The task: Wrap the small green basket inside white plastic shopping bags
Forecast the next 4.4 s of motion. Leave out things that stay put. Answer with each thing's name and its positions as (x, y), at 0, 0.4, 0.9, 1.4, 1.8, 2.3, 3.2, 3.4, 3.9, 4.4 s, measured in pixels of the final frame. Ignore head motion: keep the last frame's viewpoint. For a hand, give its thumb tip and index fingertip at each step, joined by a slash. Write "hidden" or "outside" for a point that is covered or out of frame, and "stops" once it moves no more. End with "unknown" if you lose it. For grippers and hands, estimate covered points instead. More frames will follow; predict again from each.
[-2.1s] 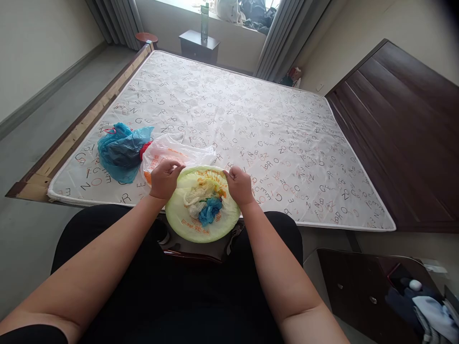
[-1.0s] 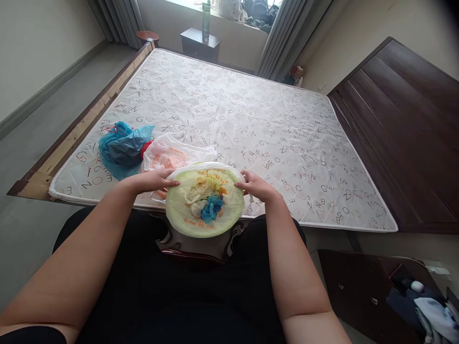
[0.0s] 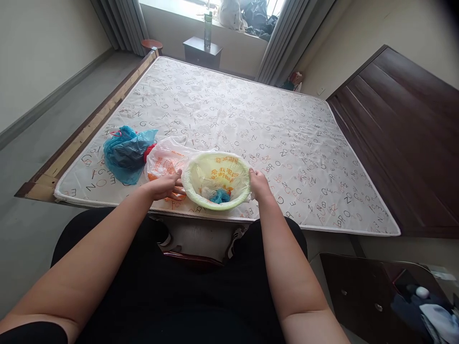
green plastic basket: (217, 182) (217, 178) (213, 179) (216, 176) (213, 177) (215, 175) (217, 173) (215, 173) (223, 171) (221, 172)
small white plastic bag with trash: (217, 181) (217, 175) (214, 176) (216, 171) (214, 174) (214, 169) (216, 166) (215, 167) (223, 162) (221, 164)
left hand: (185, 172)/(187, 178) (187, 173)/(188, 174) (181, 168)/(180, 163) (181, 165)/(180, 164) (181, 162)/(177, 159) (175, 161)/(168, 158) (187, 167)/(183, 164) (186, 166)/(182, 164) (199, 173)/(195, 178) (197, 172)/(193, 178)
right hand: (248, 168)/(247, 174) (251, 171)/(252, 171) (244, 172)/(251, 173) (251, 166)/(253, 167) (241, 173)/(242, 176) (250, 166)/(253, 167) (244, 174)/(244, 170) (237, 175)/(239, 170) (255, 168)/(262, 169) (248, 169)/(249, 171)

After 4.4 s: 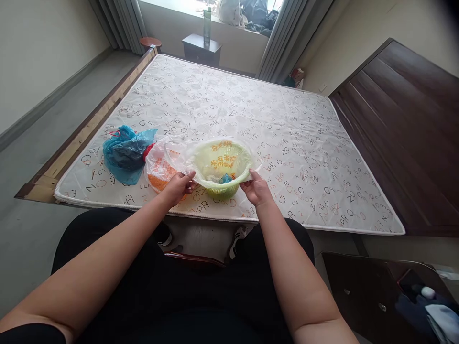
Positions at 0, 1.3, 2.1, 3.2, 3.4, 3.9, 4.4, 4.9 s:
green plastic basket: (222, 172) (217, 176) (217, 182) stops
small white plastic bag with trash: (222, 163) (218, 166) (217, 180) (217, 181) (217, 181) (217, 181) (215, 175) (213, 174)
left hand: (197, 172)/(193, 178) (200, 178)/(190, 188) (182, 169)/(180, 179) (172, 159)/(173, 167) (172, 159)/(174, 167) (167, 155)/(168, 168) (151, 142)/(163, 139) (157, 145)/(156, 139)
right hand: (249, 168)/(250, 170) (246, 164)/(249, 171) (260, 169)/(265, 169) (261, 170)/(263, 169) (260, 169)/(263, 169) (265, 168)/(268, 167) (261, 165)/(266, 157) (280, 158)/(274, 166)

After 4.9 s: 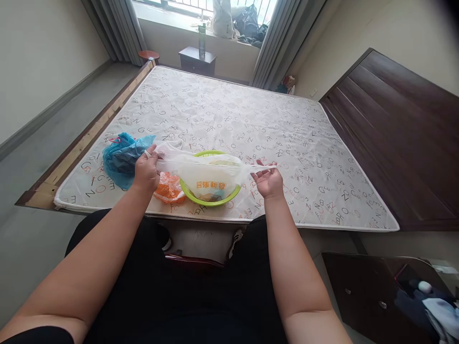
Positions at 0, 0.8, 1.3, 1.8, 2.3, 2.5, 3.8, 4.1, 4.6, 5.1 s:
small white plastic bag with trash: (210, 176) (213, 183) (211, 194) (216, 193) (218, 191) (216, 192) (212, 193) (214, 194) (214, 193) (209, 196)
left hand: (156, 150)/(155, 144) (158, 150)/(165, 146) (209, 174)/(210, 185) (214, 178)/(217, 187) (216, 183)/(221, 183) (219, 183)/(220, 178) (214, 178)/(210, 187) (218, 184)/(217, 190) (215, 179)/(213, 184) (211, 176)/(206, 182)
right hand: (273, 158)/(267, 166) (286, 160)/(260, 166) (206, 181)/(203, 172) (217, 177)/(215, 177) (226, 170)/(227, 171) (221, 176)/(224, 172) (214, 176)/(211, 181) (214, 179)/(216, 169) (224, 168)/(226, 168) (208, 187)/(208, 189)

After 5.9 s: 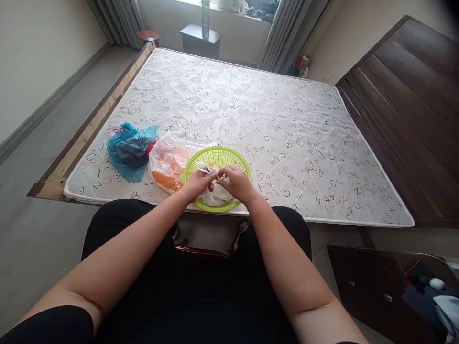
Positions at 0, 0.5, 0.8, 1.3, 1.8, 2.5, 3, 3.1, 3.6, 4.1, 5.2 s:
small white plastic bag with trash: (216, 190) (214, 189) (214, 189) (217, 190) (225, 187) (232, 169) (225, 171) (224, 176) (224, 180) (221, 178) (219, 179)
left hand: (222, 173)/(216, 176) (218, 169)/(214, 172) (219, 174)/(214, 174) (218, 181)/(219, 179) (217, 180)/(227, 179) (223, 202)/(230, 206) (211, 190)/(216, 187) (211, 186)/(216, 181) (212, 185)/(219, 173) (202, 165)/(201, 154) (196, 163)/(195, 155)
right hand: (218, 179)/(219, 179) (216, 181)/(216, 184) (217, 180)/(216, 185) (222, 176)/(218, 171) (222, 168)/(219, 173) (278, 154)/(275, 161) (265, 150)/(265, 157) (261, 150)/(260, 157) (238, 161)/(237, 163) (271, 151)/(265, 149) (229, 189)/(226, 175)

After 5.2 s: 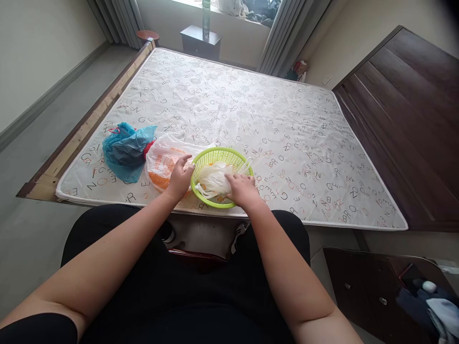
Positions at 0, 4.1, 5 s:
small white plastic bag with trash: (217, 182) (79, 166) (79, 166)
large white shopping bag with orange logo: (166, 163) (183, 115) (231, 127)
right hand: (226, 191)/(224, 177) (242, 155)/(221, 155) (250, 158)/(252, 154)

